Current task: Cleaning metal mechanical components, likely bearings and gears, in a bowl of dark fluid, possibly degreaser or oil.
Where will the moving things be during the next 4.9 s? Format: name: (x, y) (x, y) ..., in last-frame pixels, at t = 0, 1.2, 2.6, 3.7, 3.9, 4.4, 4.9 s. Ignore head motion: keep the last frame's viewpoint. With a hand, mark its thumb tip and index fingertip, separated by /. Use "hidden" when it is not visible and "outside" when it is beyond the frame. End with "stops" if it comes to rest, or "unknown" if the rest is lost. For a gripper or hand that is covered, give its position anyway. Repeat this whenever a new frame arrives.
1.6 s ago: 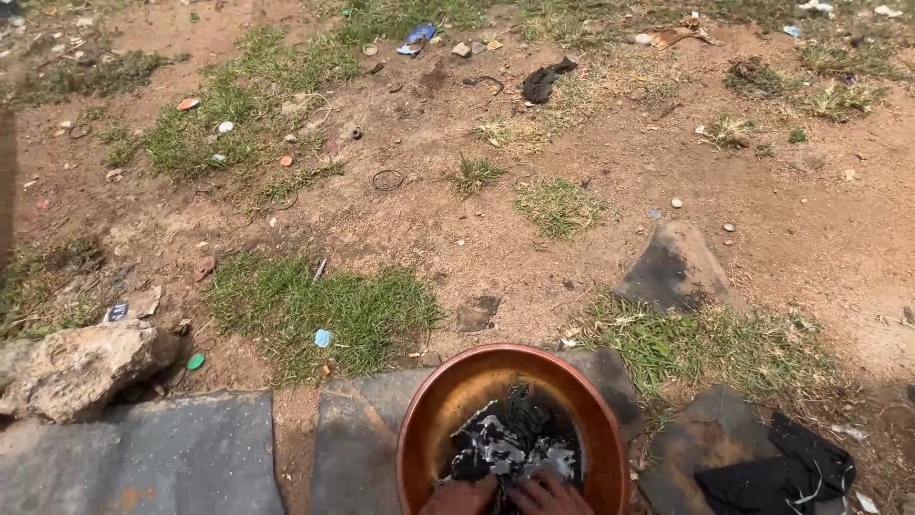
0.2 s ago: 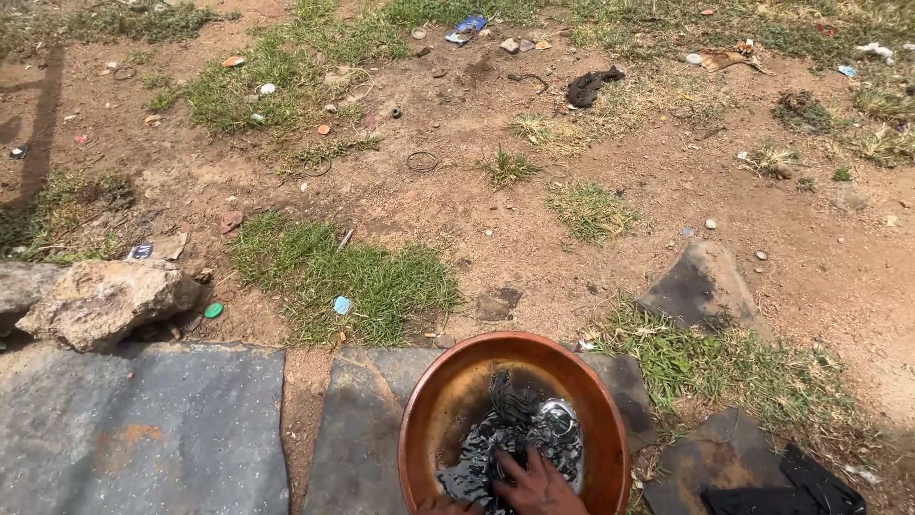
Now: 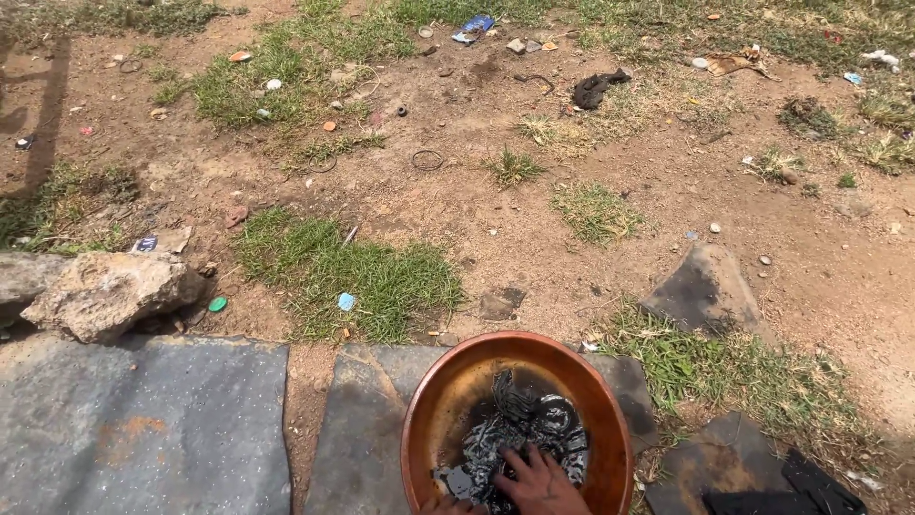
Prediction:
left hand: outside outside outside/(486, 513) (501, 450)/(504, 453) (501, 453)/(507, 455) (496, 442)/(504, 448) (509, 473)/(501, 447)
right hand: (509, 501)/(499, 477) (525, 505)/(510, 482) (518, 506)/(504, 469) (517, 499)/(501, 441) (513, 481)/(520, 451) (517, 470)/(508, 445) (543, 487)/(531, 465)

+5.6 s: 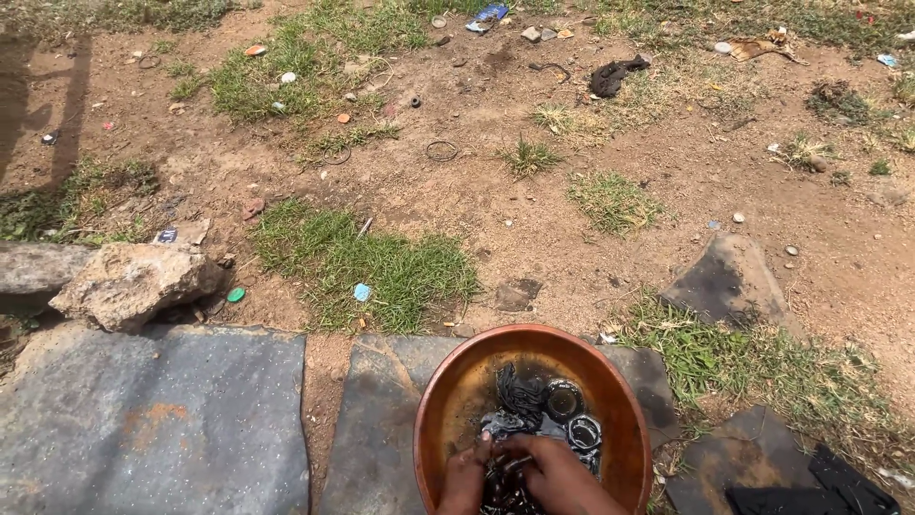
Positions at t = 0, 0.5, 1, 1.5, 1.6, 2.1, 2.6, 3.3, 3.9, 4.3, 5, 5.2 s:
tapered roller bearing: (500, 469) (494, 456) (498, 454) (495, 456) (510, 474) (490, 450) (495, 461) (501, 459) (489, 462) (483, 463) (493, 453) (501, 431)
left hand: (482, 443)/(497, 451) (496, 465)/(490, 439) (502, 457)/(502, 443) (497, 453)/(505, 441) (497, 450)/(503, 446) (499, 453)/(492, 430) (484, 441)/(486, 432) (482, 440)/(496, 441) (467, 439)/(466, 445) (474, 442)/(478, 448) (491, 442)/(485, 439) (497, 439)/(498, 426)
right hand: (528, 475)/(501, 455) (530, 480)/(516, 469) (540, 499)/(536, 452) (517, 480)/(494, 468) (526, 469)/(508, 450) (524, 509)/(522, 471) (523, 498)/(518, 471) (495, 490)/(489, 432) (506, 486)/(490, 463) (524, 483)/(516, 440) (519, 472)/(509, 434) (520, 472)/(513, 415)

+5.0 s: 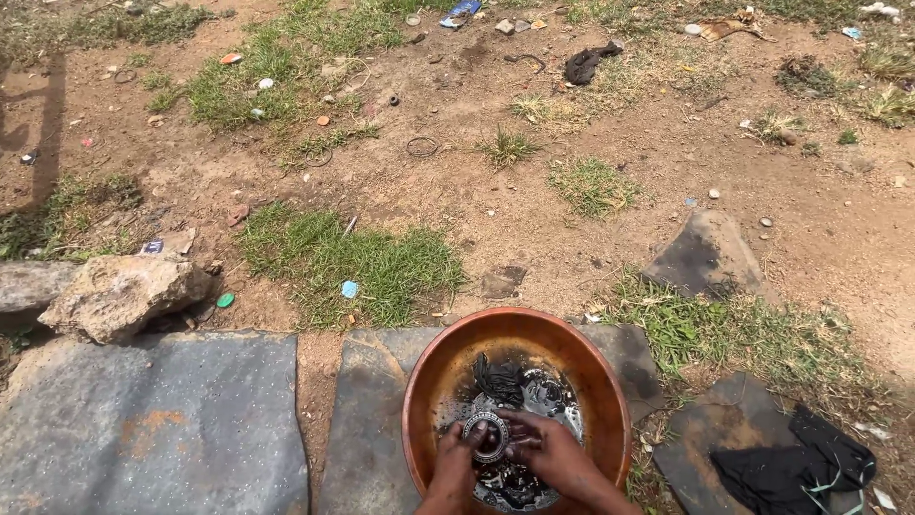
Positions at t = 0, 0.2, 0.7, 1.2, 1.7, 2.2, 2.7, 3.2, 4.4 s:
tapered roller bearing: (486, 435) (493, 413) (515, 421) (506, 427) (505, 449) (495, 441) (489, 444) (495, 437) (447, 419)
left hand: (483, 425)/(477, 422) (489, 421)/(490, 409) (493, 428)/(509, 420) (472, 412)/(490, 411) (483, 410)/(514, 427) (456, 391)/(503, 417) (453, 395)/(503, 421) (452, 394)/(502, 427) (417, 397)/(451, 401)
right hand: (511, 451)/(500, 415) (512, 452)/(503, 396) (520, 450)/(512, 395) (515, 459)/(504, 401) (517, 472)/(497, 424) (509, 463)/(487, 413) (504, 470)/(488, 422) (504, 451)/(518, 421) (484, 437)/(492, 405)

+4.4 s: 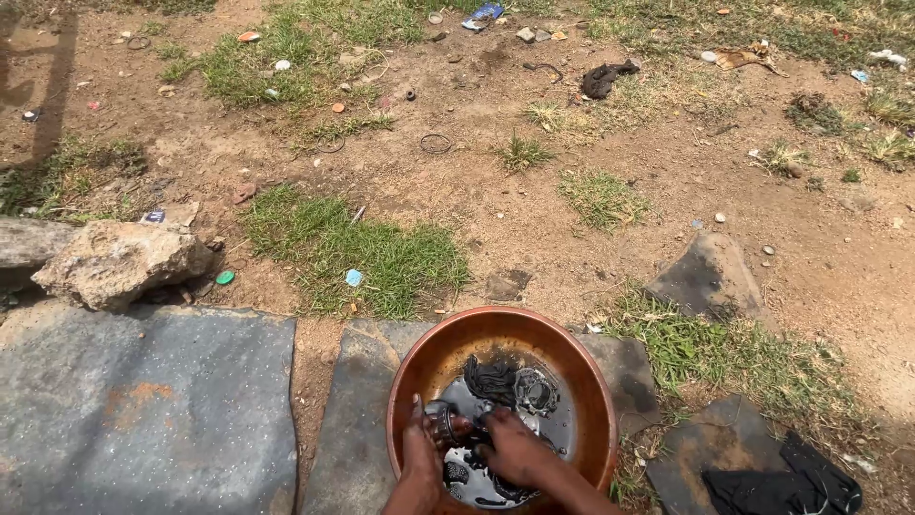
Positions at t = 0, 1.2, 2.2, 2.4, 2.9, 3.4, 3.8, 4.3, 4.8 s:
tapered roller bearing: (443, 423) (459, 429) (475, 433) (464, 437) (466, 444) (480, 442) (485, 444) (487, 455) (492, 454)
left hand: (414, 400)/(448, 406) (448, 415)/(464, 417) (441, 400)/(480, 422) (433, 394)/(474, 414) (434, 397)/(476, 422) (438, 396)/(479, 425) (459, 404)/(488, 422) (474, 454)/(470, 448) (485, 458)/(473, 450)
right hand: (480, 444)/(489, 413) (477, 423)/(490, 441) (495, 448)/(501, 412) (479, 472)/(466, 417) (477, 472)/(456, 423) (488, 427)/(506, 399) (492, 423)/(507, 392) (507, 441)/(514, 424) (507, 455)/(512, 428)

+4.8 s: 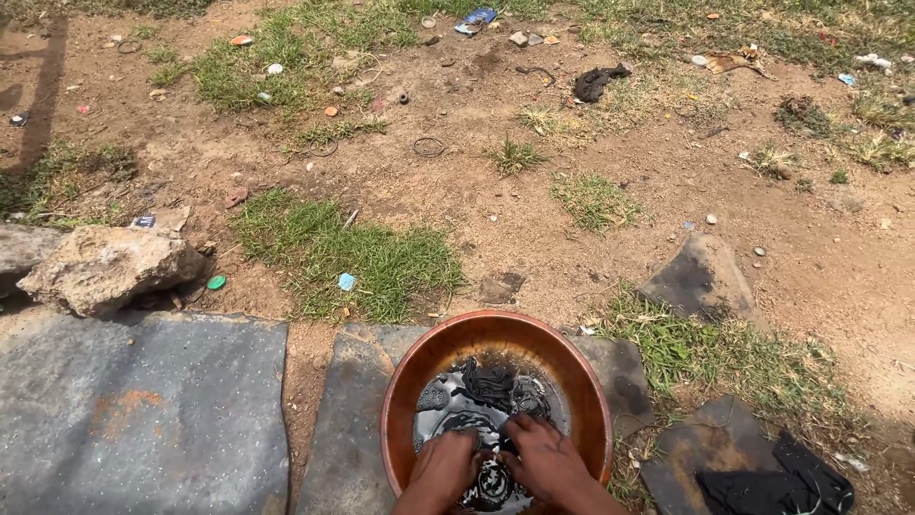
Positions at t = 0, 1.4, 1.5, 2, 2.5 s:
tapered roller bearing: (488, 455) (461, 426) (466, 419) (464, 428) (501, 434)
left hand: (480, 459)/(468, 452) (438, 427)/(436, 407) (438, 428)/(436, 412) (449, 428)/(447, 420) (448, 408)/(445, 404)
right hand: (502, 456)/(507, 429) (486, 448)/(485, 444) (487, 445)/(487, 442) (487, 450)/(480, 437) (513, 448)/(509, 431)

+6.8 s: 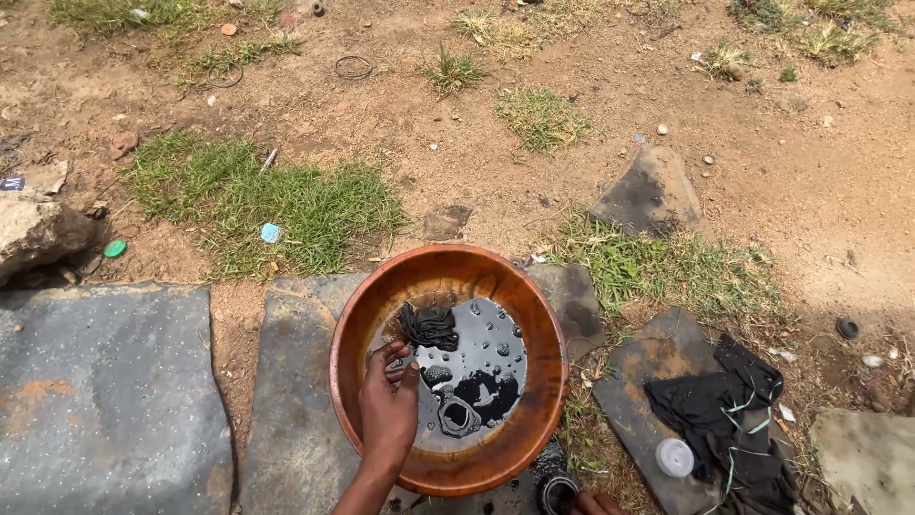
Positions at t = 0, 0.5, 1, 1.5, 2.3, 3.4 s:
tapered roller bearing: hidden hidden (603, 482) (542, 434) (473, 359) (424, 391)
left hand: (414, 367)/(400, 345) (420, 366)/(407, 344) (426, 366)/(411, 347) (425, 374)/(413, 356) (432, 398)/(417, 383) (398, 371)/(417, 372)

